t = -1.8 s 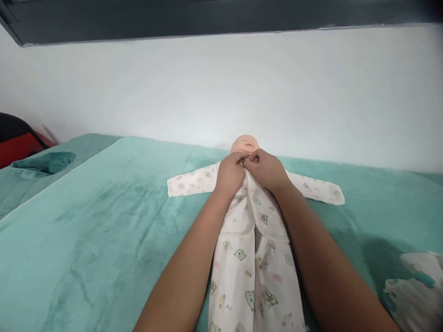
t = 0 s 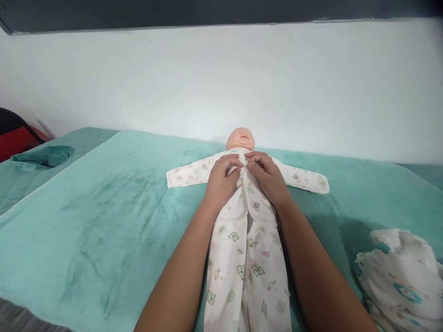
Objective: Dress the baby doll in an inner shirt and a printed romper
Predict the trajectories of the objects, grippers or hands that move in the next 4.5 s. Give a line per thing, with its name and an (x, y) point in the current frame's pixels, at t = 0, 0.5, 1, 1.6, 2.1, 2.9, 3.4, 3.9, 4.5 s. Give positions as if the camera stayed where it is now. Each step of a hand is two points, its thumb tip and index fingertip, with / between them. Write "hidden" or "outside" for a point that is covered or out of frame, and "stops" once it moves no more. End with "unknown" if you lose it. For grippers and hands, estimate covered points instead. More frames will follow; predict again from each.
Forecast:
white printed baby shirt: (246, 186) (248, 188) (249, 188) (250, 189) (248, 190) (249, 189) (264, 191) (288, 186) (295, 188)
left hand: (237, 170)/(244, 169) (244, 187)/(246, 184) (248, 186)/(247, 180) (249, 186)/(245, 184) (248, 183)/(243, 184) (242, 176)/(240, 180) unknown
right hand: (250, 166)/(250, 167) (248, 174)/(244, 176) (254, 177)/(253, 180) (253, 176)/(254, 181) (247, 180)/(251, 178) (252, 174)/(252, 178) (257, 166)/(262, 162) (315, 167)/(313, 162) (251, 161)/(249, 152)

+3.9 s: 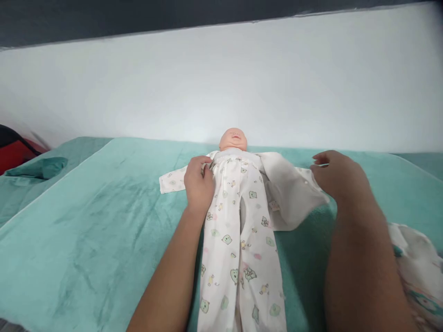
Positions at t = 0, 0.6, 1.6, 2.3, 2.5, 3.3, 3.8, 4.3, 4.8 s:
white printed baby shirt: (280, 186) (287, 188) (292, 190) (253, 170) (255, 170) (208, 192) (288, 192) (303, 192) (287, 201)
left hand: (204, 169)/(210, 163) (226, 167)/(229, 158) (205, 172)/(214, 160) (192, 171)/(198, 164) (192, 171)/(196, 164) (192, 172)/(189, 150) (187, 173)/(189, 162) (219, 168)/(229, 158) (267, 174)/(266, 172)
right hand: (307, 165)/(305, 159) (241, 163)/(239, 153) (259, 168)/(252, 155) (203, 171)/(204, 169) (205, 173)/(206, 169) unknown

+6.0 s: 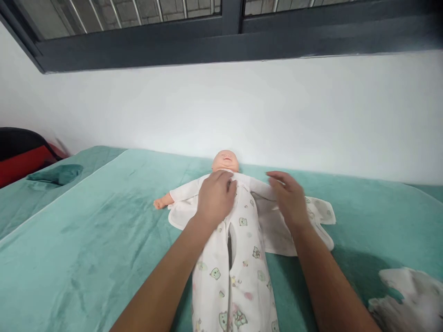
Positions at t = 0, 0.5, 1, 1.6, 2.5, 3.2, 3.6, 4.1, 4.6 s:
white printed baby pants: (232, 266) (229, 262) (233, 296) (236, 309) (233, 331) outside outside outside hidden
left hand: (233, 182)/(236, 180) (218, 194)/(212, 189) (213, 192)/(207, 207) (211, 247)/(202, 237) (201, 287)/(198, 274) outside/(198, 326) outside outside unknown
right hand: (271, 181)/(268, 176) (235, 195)/(244, 192) (244, 195)/(258, 208) (252, 249)/(258, 238) (261, 287)/(269, 295) outside/(261, 329) outside outside unknown

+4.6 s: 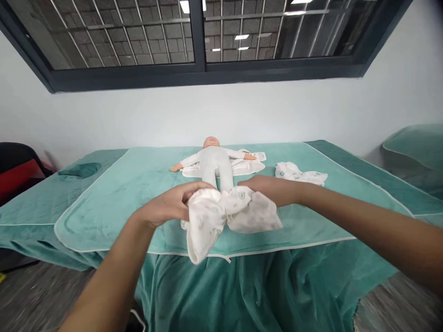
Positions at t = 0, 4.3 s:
white printed baby shirt: (239, 167) (215, 170)
white printed baby pants: (225, 214) (200, 197)
left hand: (205, 221)/(221, 196) (184, 189)/(191, 172)
right hand: (246, 206)/(248, 204) (216, 170)/(216, 170)

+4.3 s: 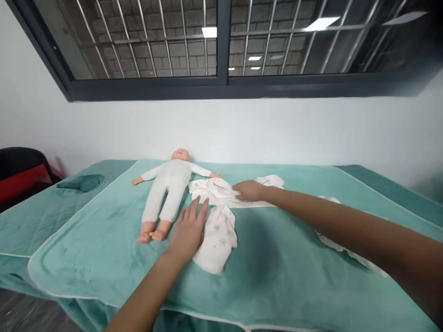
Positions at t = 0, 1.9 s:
right hand: (236, 198)/(235, 197) (145, 244)/(142, 248)

